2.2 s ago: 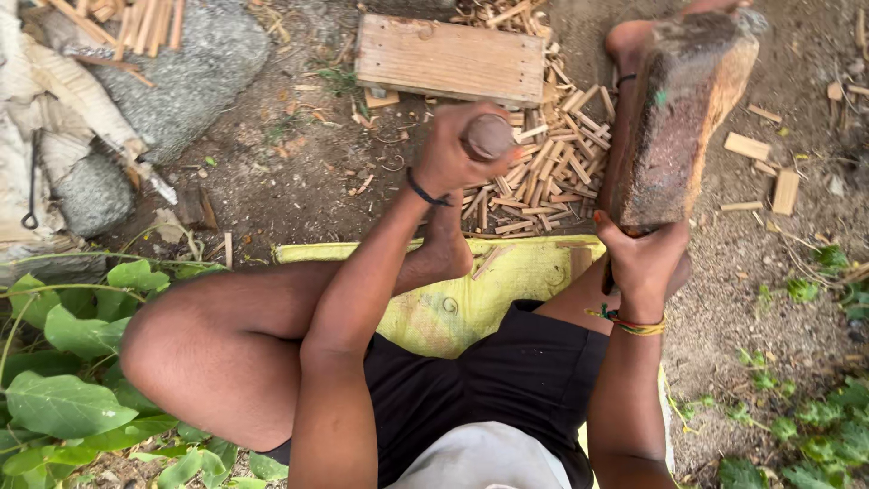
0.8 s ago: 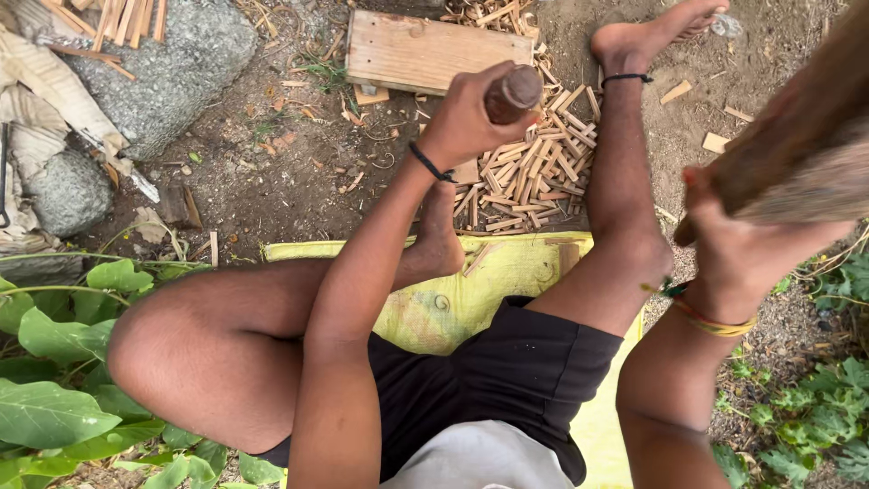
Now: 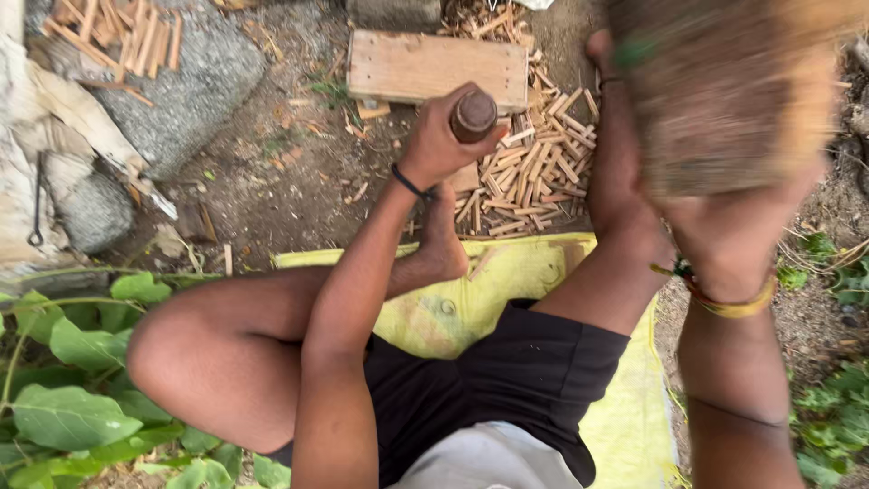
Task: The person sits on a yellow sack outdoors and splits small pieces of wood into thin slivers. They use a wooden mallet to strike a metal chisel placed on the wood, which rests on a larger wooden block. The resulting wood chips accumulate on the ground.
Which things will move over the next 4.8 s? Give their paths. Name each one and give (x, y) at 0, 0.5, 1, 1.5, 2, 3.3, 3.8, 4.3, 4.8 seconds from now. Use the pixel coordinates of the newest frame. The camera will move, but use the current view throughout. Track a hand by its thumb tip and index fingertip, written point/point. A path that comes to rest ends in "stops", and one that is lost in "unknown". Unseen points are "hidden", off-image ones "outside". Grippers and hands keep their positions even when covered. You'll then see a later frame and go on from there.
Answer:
wooden mallet: (726, 95) (622, 92) (572, 101) (759, 94) (763, 107) (515, 125) (504, 149) (695, 211) (677, 366)
wooden-handled metal chisel: (470, 120) (471, 123) (478, 134) (470, 120) (466, 125) hidden hidden (433, 114) (548, 144)
left hand: (506, 137)/(491, 114) (499, 134)/(483, 93) (496, 153)/(485, 125) (502, 134)/(483, 116) (502, 135)/(482, 118) (459, 151)/(454, 121) (455, 160)/(454, 132) (471, 121)/(460, 112) (585, 152)/(570, 131)
right hand: (628, 167)/(730, 81) (598, 164)/(717, 66) (611, 182)/(670, 78) (675, 171)/(778, 114) (659, 176)/(761, 128) (584, 186)/(615, 72) (578, 196)/(575, 107) (659, 286)/(726, 248) (642, 395)/(696, 397)

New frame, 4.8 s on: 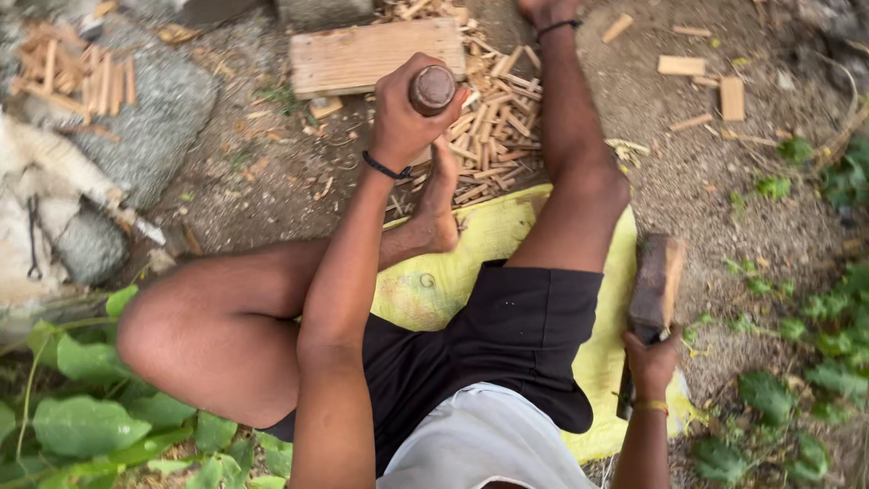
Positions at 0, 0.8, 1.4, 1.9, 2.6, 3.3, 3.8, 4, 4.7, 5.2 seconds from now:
wooden mallet: (654, 296) (632, 266) stops
wooden-handled metal chisel: (430, 92) (383, 114) (295, 116) (280, 125) (314, 141) (393, 169) (402, 184) (406, 151) (379, 65) (382, 75)
small narrow wood piece: hidden hidden (408, 100) (429, 117) (465, 144) (507, 194) (473, 171) hidden hidden hidden
left hand: (466, 92)/(445, 75) (399, 118)/(378, 94) (322, 95)/(298, 93) (309, 102)/(289, 101) (347, 125)/(328, 117) (453, 173)/(417, 136) (435, 189)/(421, 150) (423, 166)/(412, 121) (400, 82)/(385, 40) (399, 90)/(383, 56)
right hand: (622, 329)/(674, 319) (504, 163)/(515, 145) (398, 115)/(414, 109) (482, 80)/(494, 59) (460, 152)/(466, 151) (489, 207)/(488, 191) (464, 201)/(470, 164) (449, 179)/(446, 161) (394, 142)/(397, 125) (384, 141)/(393, 121)

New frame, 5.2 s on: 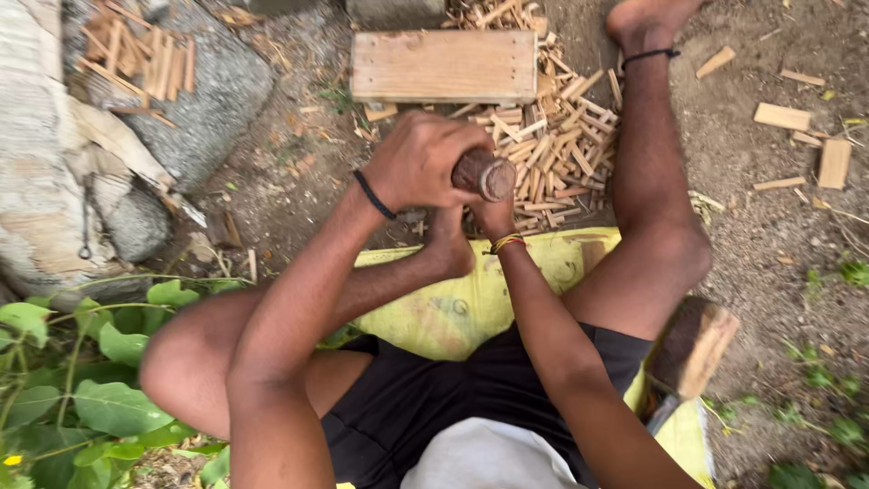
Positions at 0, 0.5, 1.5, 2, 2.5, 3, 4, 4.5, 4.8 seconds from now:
wooden mallet: (688, 356) (688, 356) (699, 364) (842, 366) (751, 282) (580, 128) (710, 132) (766, 142) (778, 141)
wooden-handled metal chisel: (472, 171) (470, 116) (467, 138) (480, 131) (473, 143) (473, 146) (445, 131) (463, 154) (474, 155)
left hand: (489, 188)/(479, 153) (518, 124)/(496, 105) (507, 149)/(481, 130) (515, 144)/(489, 122) (512, 152)/(491, 129) (503, 164)/(486, 135) (484, 143)/(467, 130) (503, 164)/(483, 146) (511, 166)/(486, 146)
right hand: (456, 190)/(469, 169) (642, 237)/(647, 231) (659, 384)/(735, 387) (743, 380)/(771, 373) unknown

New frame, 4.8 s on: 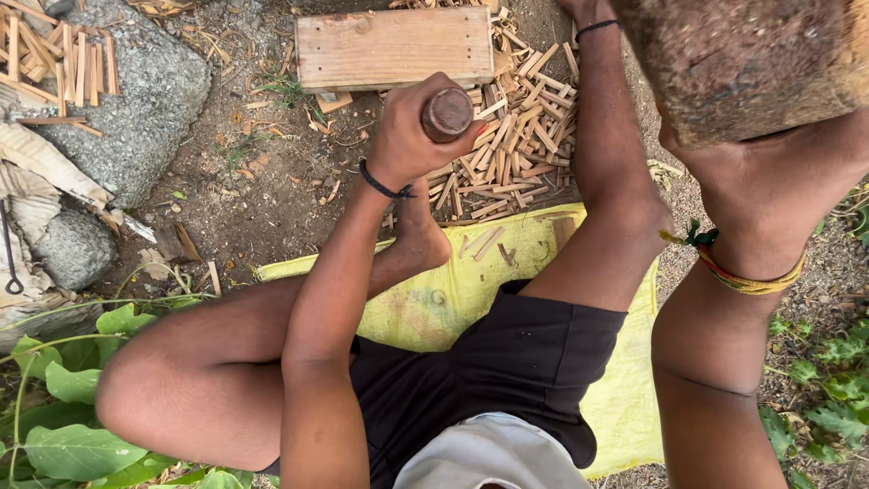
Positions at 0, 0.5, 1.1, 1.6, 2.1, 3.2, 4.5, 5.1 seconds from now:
wooden mallet: (754, 68) (485, 72) (472, 79) (461, 114) (438, 112) (427, 118) (691, 165) (708, 273)
wooden-handled metal chisel: (444, 117) (422, 129) hidden hidden hidden hidden (360, 122) (324, 143)
left hand: (483, 126)/(456, 106) (457, 141)/(434, 96) (461, 155)/(454, 118) (461, 151)/(454, 118) (456, 146)/(447, 118) (446, 168)/(435, 131) (378, 103)/(359, 99) (302, 122)/(285, 118)
right hand: (673, 122)/(773, 41) (585, 118)/(600, 14) (589, 141)/(587, 26) (567, 162)/(550, 64) (546, 136)/(508, 56) (511, 141)/(481, 57) (670, 237)/(743, 184) (706, 216)/(724, 202)

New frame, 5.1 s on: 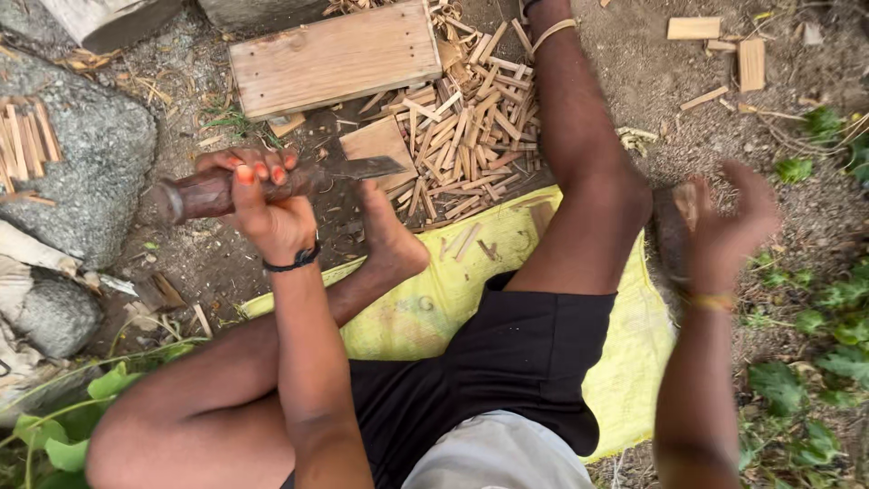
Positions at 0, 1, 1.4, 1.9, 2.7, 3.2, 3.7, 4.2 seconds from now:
wooden-handled metal chisel: (278, 183) (243, 198) (239, 200) (238, 197) (258, 199) (273, 180) (278, 179) (282, 204)
flat rectangular wood piece: hidden hidden hidden hidden hidden (606, 75) (605, 76) (664, 66)
left hand: (251, 168)/(235, 164) (222, 189)/(208, 185) (223, 187)/(208, 182) (239, 183)/(217, 180) (267, 183)/(241, 179) (274, 163)/(247, 163) (286, 163)/(259, 164) (310, 181)/(283, 177)
right hand: (694, 198)/(712, 182) (434, 195)/(439, 186) (445, 196)/(454, 189) (519, 133)/(524, 127) (516, 136)/(533, 104) (662, 125)/(664, 121) (589, 90)/(610, 75) (657, 72)/(662, 57)

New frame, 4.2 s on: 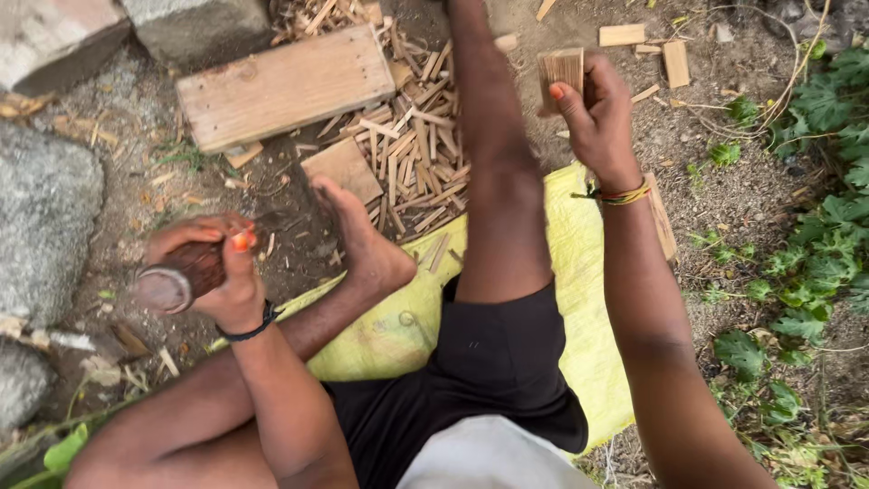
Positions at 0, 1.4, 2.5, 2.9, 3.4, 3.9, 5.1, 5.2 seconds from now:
wooden mallet: (660, 220) (660, 220) (660, 220) (660, 220) (642, 228) (644, 227) (762, 188) (762, 206)
wooden-handled metal chisel: (206, 265) (202, 284) (302, 277) (339, 237) (341, 175) (348, 180) (305, 165) (334, 181)
flat rectangular wood piece: (561, 77) (344, 184) hidden hidden hidden hidden hidden hidden
left hand: (234, 236)/(203, 236) (244, 244)/(212, 250) (360, 251)/(318, 247) (394, 227)/(349, 208) (386, 168)/(353, 158) (386, 170)/(348, 157) (362, 171)/(338, 157) (380, 185)/(357, 166)
right hand: (556, 82)/(558, 67) (356, 188)/(345, 177) (645, 211)/(646, 206) (643, 226)/(660, 223) (623, 266)/(679, 243) (618, 264)/(678, 234) (690, 214)/(751, 194) (691, 210)/(766, 187)

